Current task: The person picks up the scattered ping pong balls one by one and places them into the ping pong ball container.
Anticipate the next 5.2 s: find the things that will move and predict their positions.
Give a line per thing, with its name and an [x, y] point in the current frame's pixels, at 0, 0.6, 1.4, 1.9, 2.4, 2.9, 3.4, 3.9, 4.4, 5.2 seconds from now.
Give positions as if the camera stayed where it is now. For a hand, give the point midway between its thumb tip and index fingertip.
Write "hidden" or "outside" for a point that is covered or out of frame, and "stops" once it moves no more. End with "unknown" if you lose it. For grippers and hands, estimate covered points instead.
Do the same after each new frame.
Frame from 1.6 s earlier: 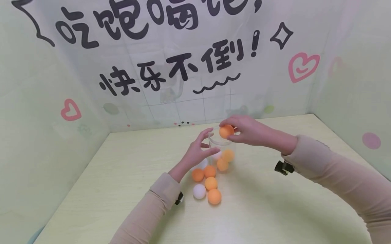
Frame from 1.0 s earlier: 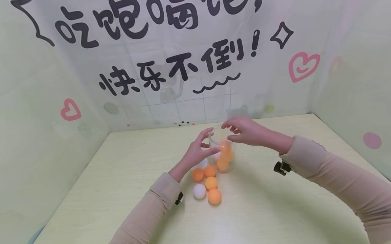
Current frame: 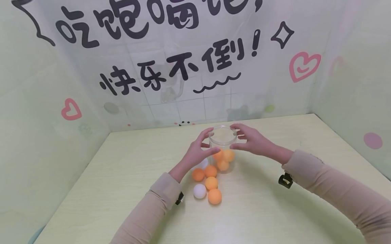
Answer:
orange ping pong ball: [199, 175] [199, 175] [199, 175] [192, 176] [191, 166] [191, 150] [190, 139] [191, 131] [195, 126] [213, 125]
left hand: [211, 138] [211, 137] [200, 161] [191, 176] [189, 165] [189, 149] [188, 137] [189, 129] [193, 124] [211, 123]

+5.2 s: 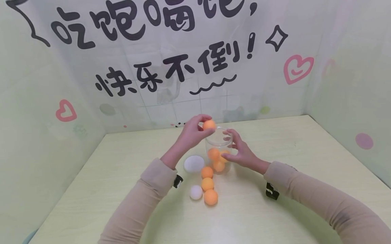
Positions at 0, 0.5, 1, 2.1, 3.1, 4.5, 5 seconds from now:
orange ping pong ball: [209, 126] [214, 129] [219, 144] stops
orange ping pong ball: [207, 173] [207, 173] [207, 173] [207, 173] [205, 172] [194, 141] [195, 134]
left hand: [207, 125] [212, 128] [211, 130] [203, 163] [202, 170] [192, 138] [192, 132]

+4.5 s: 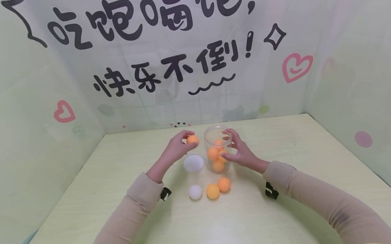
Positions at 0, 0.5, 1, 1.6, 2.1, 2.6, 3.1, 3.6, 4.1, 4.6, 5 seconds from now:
orange ping pong ball: [192, 141] [193, 134] [197, 130] [204, 129] [209, 130] [223, 149] stops
white ping pong ball: [195, 192] [195, 192] [195, 192] [195, 192] [195, 192] [195, 192] [195, 192] [195, 192] [192, 190] [190, 174] [190, 153]
left hand: [191, 138] [191, 132] [194, 129] [201, 128] [207, 129] [205, 130] [199, 143] [196, 186] [188, 192] [190, 176] [191, 151]

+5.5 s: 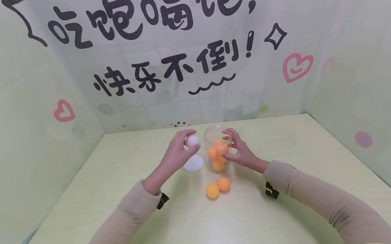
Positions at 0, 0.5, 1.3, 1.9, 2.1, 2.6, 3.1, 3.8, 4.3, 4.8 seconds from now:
white ping pong ball: [192, 142] [196, 138] [200, 135] [204, 131] [207, 131] [212, 140] stops
left hand: [192, 139] [194, 135] [198, 133] [202, 129] [205, 129] [207, 130] [205, 139] [209, 180] [207, 192] [204, 194]

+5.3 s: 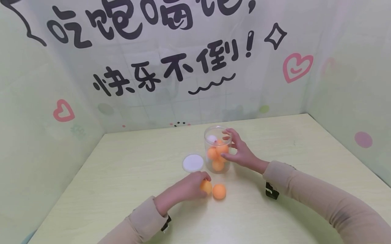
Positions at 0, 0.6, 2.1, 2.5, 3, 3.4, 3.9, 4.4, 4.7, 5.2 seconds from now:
yellow-orange ping pong ball: [206, 187] [204, 172] [204, 138] [208, 133] [215, 141] stops
left hand: [201, 187] [201, 172] [201, 135] [206, 132] [208, 130] [208, 132] [216, 158] [219, 188] [218, 191] [215, 194]

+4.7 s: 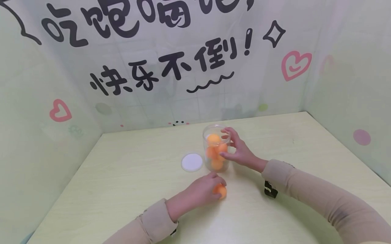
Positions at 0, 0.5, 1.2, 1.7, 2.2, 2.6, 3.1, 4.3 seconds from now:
orange ping pong ball: [220, 192] [217, 193] [212, 175] [208, 167] [205, 160] [200, 151] [201, 141] [215, 130]
left hand: [216, 191] [214, 193] [210, 176] [206, 168] [203, 160] [200, 152] [198, 140] [209, 130]

